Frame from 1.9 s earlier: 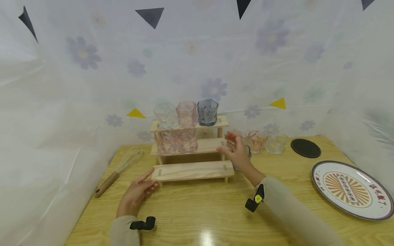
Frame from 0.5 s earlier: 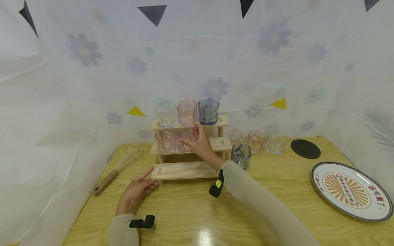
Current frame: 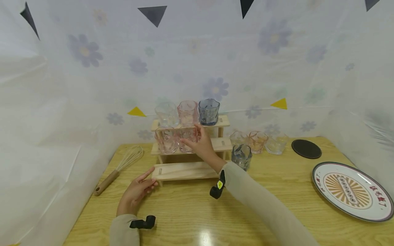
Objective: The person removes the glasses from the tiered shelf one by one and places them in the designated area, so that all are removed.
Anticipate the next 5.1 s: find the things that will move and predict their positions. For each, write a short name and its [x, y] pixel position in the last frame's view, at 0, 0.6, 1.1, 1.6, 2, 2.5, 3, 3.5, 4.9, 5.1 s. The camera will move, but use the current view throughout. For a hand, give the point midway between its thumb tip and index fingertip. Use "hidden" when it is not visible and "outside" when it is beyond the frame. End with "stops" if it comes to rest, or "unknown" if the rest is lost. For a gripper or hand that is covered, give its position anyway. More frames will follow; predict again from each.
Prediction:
pink textured glass: [188, 141] [205, 143] [234, 134] [260, 137] [267, 146] [262, 155] stops
right hand: [188, 131] [206, 134] [237, 126] [265, 128] [272, 140] [268, 147] [266, 149] [266, 150] [242, 139] [228, 139]

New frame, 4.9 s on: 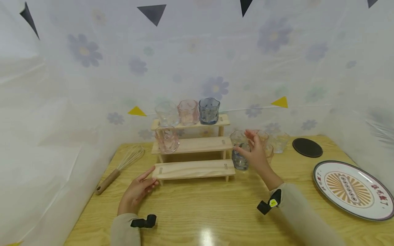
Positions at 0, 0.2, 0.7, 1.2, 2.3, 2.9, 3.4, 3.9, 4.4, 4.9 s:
pink textured glass: [167, 140] [167, 140] [167, 140] [167, 140] [167, 140] [171, 143] [187, 146] [212, 146] [247, 143] [277, 144]
right hand: [242, 138] [229, 139] [198, 141] [181, 140] [168, 134] [171, 134] [188, 137] [215, 138] [252, 135] [282, 137]

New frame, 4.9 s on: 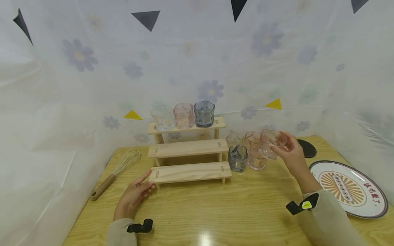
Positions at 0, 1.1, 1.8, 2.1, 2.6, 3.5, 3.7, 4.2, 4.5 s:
pink textured glass: [272, 145] [281, 157] stops
right hand: [277, 138] [288, 152] [285, 154] [284, 154] [287, 152] [269, 126] [256, 120] [225, 112] [212, 109]

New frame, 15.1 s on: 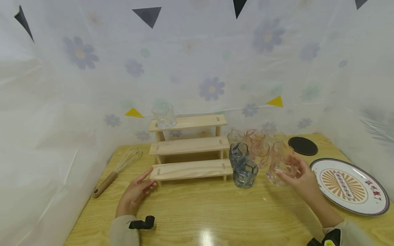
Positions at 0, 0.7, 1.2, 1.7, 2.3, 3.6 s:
pink textured glass: [281, 170] [271, 172] [269, 171] stops
right hand: [285, 163] [274, 165] [270, 165] [270, 165] [277, 157] [195, 111]

